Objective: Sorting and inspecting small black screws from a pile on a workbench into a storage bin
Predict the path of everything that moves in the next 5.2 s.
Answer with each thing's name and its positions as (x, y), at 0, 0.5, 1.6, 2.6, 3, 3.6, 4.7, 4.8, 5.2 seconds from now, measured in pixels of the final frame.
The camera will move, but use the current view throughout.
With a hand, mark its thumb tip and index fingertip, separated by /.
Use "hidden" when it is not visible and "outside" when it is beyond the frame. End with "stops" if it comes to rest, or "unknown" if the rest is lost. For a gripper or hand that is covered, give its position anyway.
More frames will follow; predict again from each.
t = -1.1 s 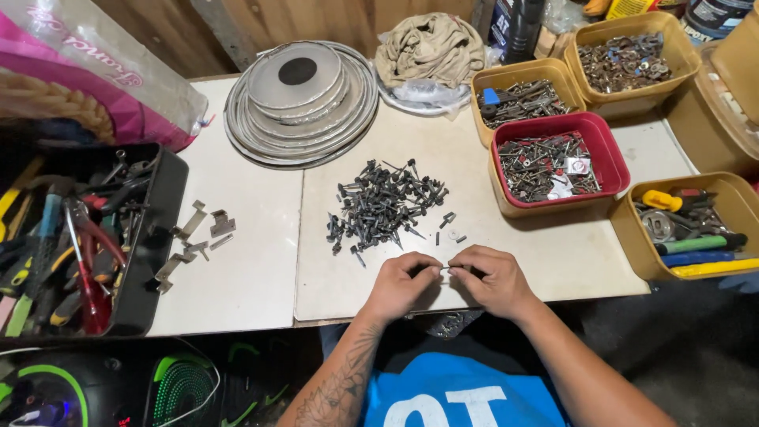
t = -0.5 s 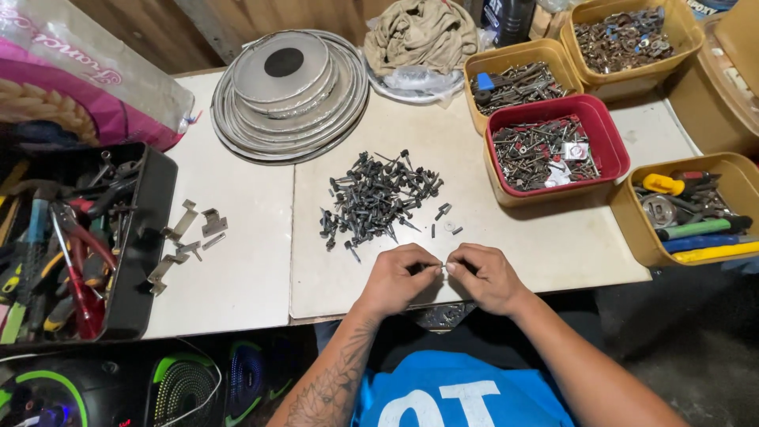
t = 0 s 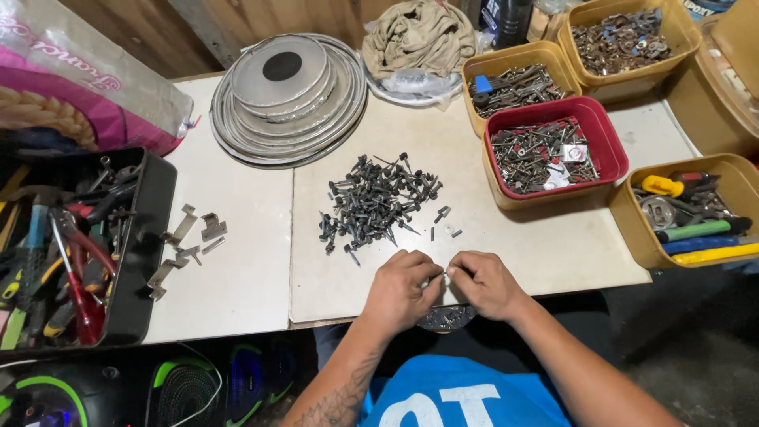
left hand: (442, 276)/(443, 274) (443, 265)/(441, 256) (440, 270)/(438, 255) (438, 273)/(440, 264) (440, 274)/(439, 269) (437, 272)/(438, 267) (445, 277)/(440, 272) stops

